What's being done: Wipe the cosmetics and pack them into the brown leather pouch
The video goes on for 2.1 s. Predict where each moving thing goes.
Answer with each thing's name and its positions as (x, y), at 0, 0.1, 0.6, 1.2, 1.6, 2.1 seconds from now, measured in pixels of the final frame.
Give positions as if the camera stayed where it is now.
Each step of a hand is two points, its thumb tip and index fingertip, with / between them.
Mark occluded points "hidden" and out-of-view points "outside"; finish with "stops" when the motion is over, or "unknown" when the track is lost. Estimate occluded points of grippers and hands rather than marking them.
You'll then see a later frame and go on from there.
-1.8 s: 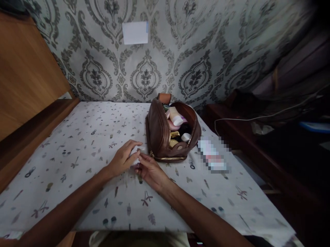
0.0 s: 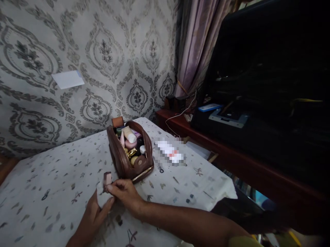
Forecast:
white wipe: (103, 195) (102, 196) (95, 193) (102, 191) (90, 185) (36, 163)
small pink cosmetic tube: (108, 181) (109, 180) (106, 190) (129, 143) (132, 147) (132, 147)
left hand: (110, 197)/(110, 188) (108, 195)/(106, 184) (96, 191)/(100, 194) (100, 189)/(101, 195) (86, 182)/(91, 180) (42, 164)/(43, 157)
right hand: (106, 186)/(107, 193) (108, 183)/(107, 194) (105, 187)/(109, 187) (130, 145)/(127, 144) (137, 142)/(137, 130) (137, 138)/(140, 128)

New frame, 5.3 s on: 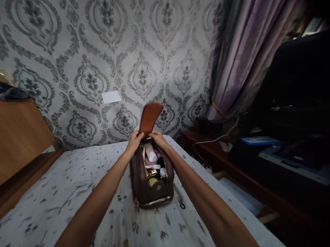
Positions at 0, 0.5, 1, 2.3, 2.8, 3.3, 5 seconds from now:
left hand: (144, 133)/(144, 134) (143, 144)/(146, 142) (145, 162)/(147, 153) (153, 185)/(154, 172) (150, 185)/(155, 173) (152, 188)/(154, 173) unknown
right hand: (146, 130)/(144, 129) (150, 147)/(147, 142) (152, 169)/(152, 151) (159, 184)/(155, 161) (162, 186)/(157, 162) (150, 167)/(152, 155) (144, 178)/(150, 162)

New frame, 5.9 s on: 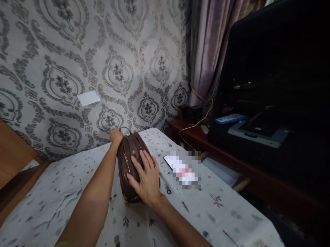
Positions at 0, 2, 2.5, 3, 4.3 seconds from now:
left hand: (123, 133)/(119, 131) (129, 129)/(128, 129) unknown

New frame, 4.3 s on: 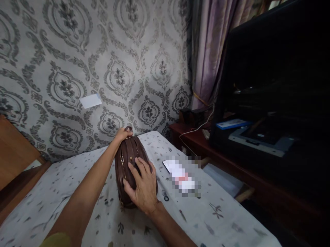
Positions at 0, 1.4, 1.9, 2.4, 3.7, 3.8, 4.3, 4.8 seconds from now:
left hand: (132, 129)/(131, 128) (121, 137)/(117, 140) unknown
right hand: (125, 178)/(127, 164) (120, 181)/(124, 165) (120, 181)/(124, 166) (121, 181)/(124, 166) (125, 178)/(127, 164) stops

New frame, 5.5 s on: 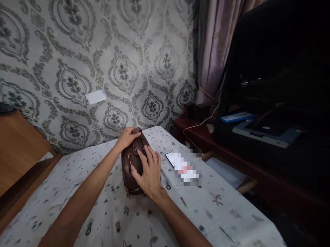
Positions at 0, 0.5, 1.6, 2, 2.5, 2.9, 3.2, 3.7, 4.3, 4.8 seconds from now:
left hand: (140, 133)/(137, 136) (141, 136)/(138, 139) (123, 142)/(125, 143) (126, 147)/(125, 149) (143, 140)/(141, 143) (142, 138)/(139, 144) (145, 141)/(141, 148) (134, 147)/(134, 145) (126, 147)/(126, 150) (127, 157)/(127, 161)
right hand: (134, 164)/(136, 150) (134, 164)/(137, 151) (132, 169)/(132, 159) (132, 168)/(133, 159) (150, 159)/(145, 151) (146, 159)/(146, 148) (145, 159)/(147, 148) (137, 164)/(146, 148) (135, 168)/(147, 151) (139, 166)/(148, 150)

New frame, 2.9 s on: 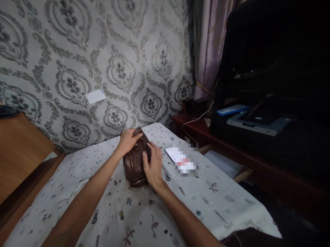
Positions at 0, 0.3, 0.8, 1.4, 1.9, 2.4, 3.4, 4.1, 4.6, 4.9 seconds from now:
left hand: (141, 134)/(139, 139) (144, 136)/(141, 142) (134, 142)/(134, 140) (126, 142)/(127, 146) (128, 152)/(128, 155) (128, 153)/(127, 157) (131, 162)/(128, 169) (134, 174)/(133, 179) (143, 149)/(143, 146) (142, 147)/(142, 148)
right hand: (146, 153)/(146, 143) (145, 153)/(146, 143) (137, 158)/(145, 143) (136, 161)/(147, 145) (139, 159)/(147, 144) (132, 166)/(145, 145) (136, 168)/(143, 144) (143, 164)/(145, 144) (148, 163)/(152, 148) (146, 162)/(153, 148)

